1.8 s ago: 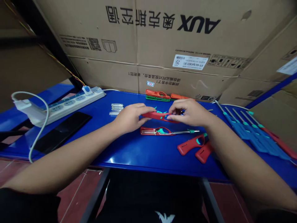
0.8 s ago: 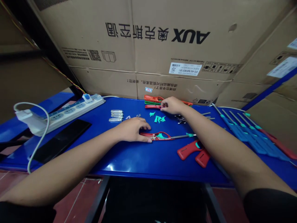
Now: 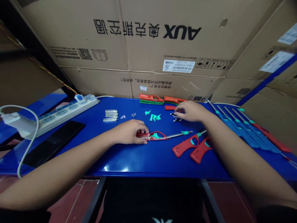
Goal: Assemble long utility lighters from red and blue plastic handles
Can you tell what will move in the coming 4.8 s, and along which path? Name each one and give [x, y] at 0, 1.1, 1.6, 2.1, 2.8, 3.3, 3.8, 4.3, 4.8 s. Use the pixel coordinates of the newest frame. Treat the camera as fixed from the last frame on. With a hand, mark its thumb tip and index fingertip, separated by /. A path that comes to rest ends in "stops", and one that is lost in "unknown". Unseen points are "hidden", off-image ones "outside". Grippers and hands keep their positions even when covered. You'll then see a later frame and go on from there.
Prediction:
green plastic trigger: [156, 136] [159, 122] hidden hidden hidden hidden hidden hidden hidden
clear gas cartridge: [146, 137] [146, 137] [144, 134] [126, 113] [144, 128] [144, 138] [108, 127] [111, 122] [111, 123]
left hand: [147, 144]/[149, 135] [148, 142]/[146, 137] [146, 135]/[144, 133] [133, 116]/[130, 113] [146, 129]/[149, 127] [148, 143]/[152, 139] [111, 127]/[113, 127] [115, 115]/[114, 105] [126, 108]/[125, 107]
right hand: [176, 115]/[175, 114] [160, 123]/[162, 124] [158, 137]/[159, 141] [155, 126]/[154, 126] [153, 126]/[152, 127] [155, 138]/[158, 142] [125, 117]/[129, 118] [144, 113]/[144, 114] [168, 135]/[168, 134]

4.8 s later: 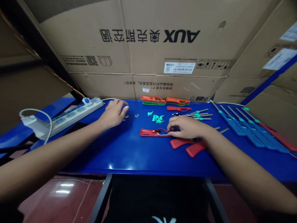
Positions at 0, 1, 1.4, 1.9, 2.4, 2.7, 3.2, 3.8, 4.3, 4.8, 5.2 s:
red handle base shell: [155, 133] [161, 132] [160, 137] [156, 137] [153, 137] [154, 137] [162, 122] [152, 106] stops
metal nozzle tube with green collar: [174, 135] [172, 135] [169, 133] [176, 127] [200, 116] [198, 118] hidden hidden hidden hidden hidden
red utility lighter: [184, 142] [184, 142] [184, 142] [184, 142] [184, 142] [184, 142] [184, 142] [184, 142] [184, 142] [173, 140] [162, 133]
left hand: [129, 109]/[129, 108] [159, 130]/[158, 131] [160, 130]/[159, 131] [164, 127]/[165, 124] [153, 116]/[151, 117] [153, 139]/[152, 131] [155, 127]/[155, 121] [148, 110]/[148, 106] [164, 111]/[161, 111] [161, 145]/[164, 138] [151, 134]/[152, 137]
right hand: [171, 134]/[171, 133] [171, 138]/[172, 137] [172, 135]/[172, 134] [179, 127]/[177, 128] [199, 121]/[191, 112] [204, 123]/[195, 116] [185, 119]/[181, 112] [191, 112]/[189, 110] [200, 122]/[197, 123] [210, 150]/[197, 141] [202, 143]/[196, 138]

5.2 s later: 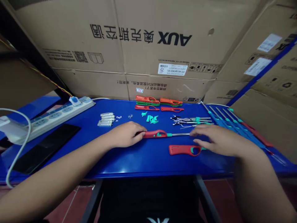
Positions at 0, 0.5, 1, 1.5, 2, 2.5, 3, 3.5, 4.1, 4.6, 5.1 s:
red utility lighter: [156, 134] [156, 132] [156, 132] [156, 132] [156, 132] [158, 132] [164, 141] [160, 135] [151, 134] stops
red utility lighter: [187, 150] [170, 154] [163, 152] [158, 153] [155, 150] [150, 147] stops
left hand: [145, 136]/[146, 138] [165, 161]/[165, 146] [161, 163]/[157, 147] [155, 163]/[152, 149] [153, 157]/[149, 147] [160, 137]/[157, 124] [162, 144]/[157, 135] [156, 140]/[159, 129] [146, 138]/[150, 133] unknown
right hand: [194, 142]/[189, 138] [184, 156]/[178, 150] [172, 160]/[176, 157] [169, 164]/[173, 160] [177, 156]/[180, 151] [169, 135]/[170, 133] [169, 149]/[177, 150] [176, 141]/[179, 141] [164, 138]/[162, 135] [163, 141]/[162, 136] [161, 139]/[159, 134]

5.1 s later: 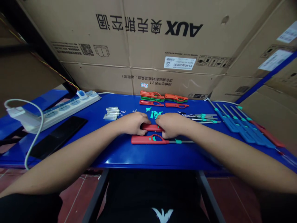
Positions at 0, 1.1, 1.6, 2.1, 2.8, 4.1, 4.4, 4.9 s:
red utility lighter: [150, 140] [150, 140] [147, 144] [145, 144] [150, 141] [156, 141] stops
red handle cover half: hidden [146, 129] [145, 131] [145, 131] [145, 131] [150, 128] [157, 120] [172, 101]
right hand: [165, 134]/[162, 129] [161, 130]/[158, 128] [158, 150]/[158, 147] [159, 151]/[154, 146] [163, 146]/[157, 141] [162, 134]/[161, 132] [169, 127]/[169, 127] [181, 106]/[179, 106]

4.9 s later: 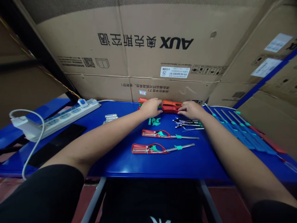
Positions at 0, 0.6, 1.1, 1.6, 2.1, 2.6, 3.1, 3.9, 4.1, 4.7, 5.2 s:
green plastic trigger: [154, 149] [154, 149] [154, 149] [154, 149] [154, 149] [154, 149] [154, 149] [158, 145] [158, 146] [165, 134] [152, 120]
green plastic trigger: [161, 134] [161, 134] [161, 134] [161, 134] [161, 134] [161, 134] [159, 132] [162, 133] [162, 133] [167, 132] [155, 119]
left hand: [161, 111]/[161, 106] [169, 115]/[166, 109] [167, 113]/[166, 105] [153, 101]/[147, 103] [142, 119]/[138, 119] [148, 156]/[148, 146] [155, 136]/[156, 134] [161, 150]/[162, 148] [164, 152]/[162, 150] [163, 139]/[160, 140] [150, 117]/[148, 118]
right hand: [178, 112]/[177, 112] [179, 113]/[179, 113] [179, 114]/[179, 114] [179, 112]/[178, 112] [181, 111]/[180, 109] [173, 140]/[173, 137] [161, 133]/[162, 135] [166, 134]/[167, 135] [166, 134]/[166, 135] [167, 134]/[167, 132] [157, 119]/[157, 120]

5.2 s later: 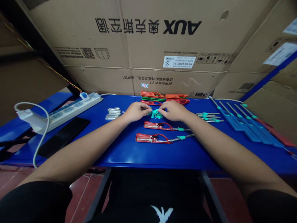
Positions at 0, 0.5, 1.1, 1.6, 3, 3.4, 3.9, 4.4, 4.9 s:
clear gas cartridge: [150, 126] [150, 126] [151, 125] [152, 125] [150, 120] [147, 133] [117, 129] [116, 121] [119, 123]
left hand: [153, 110]/[151, 111] [145, 137]/[144, 132] [146, 141]/[145, 136] [152, 127]/[150, 124] [151, 123]/[151, 121] [145, 133]/[147, 134] [118, 130]/[119, 129] [116, 123]/[116, 120] [120, 127]/[122, 121]
right hand: [159, 111]/[159, 113] [159, 133]/[160, 134] [158, 140]/[162, 141] [163, 128]/[164, 128] [157, 121]/[157, 123] [153, 135]/[155, 137] [131, 114]/[132, 115] [121, 113]/[125, 121] [123, 119]/[126, 128]

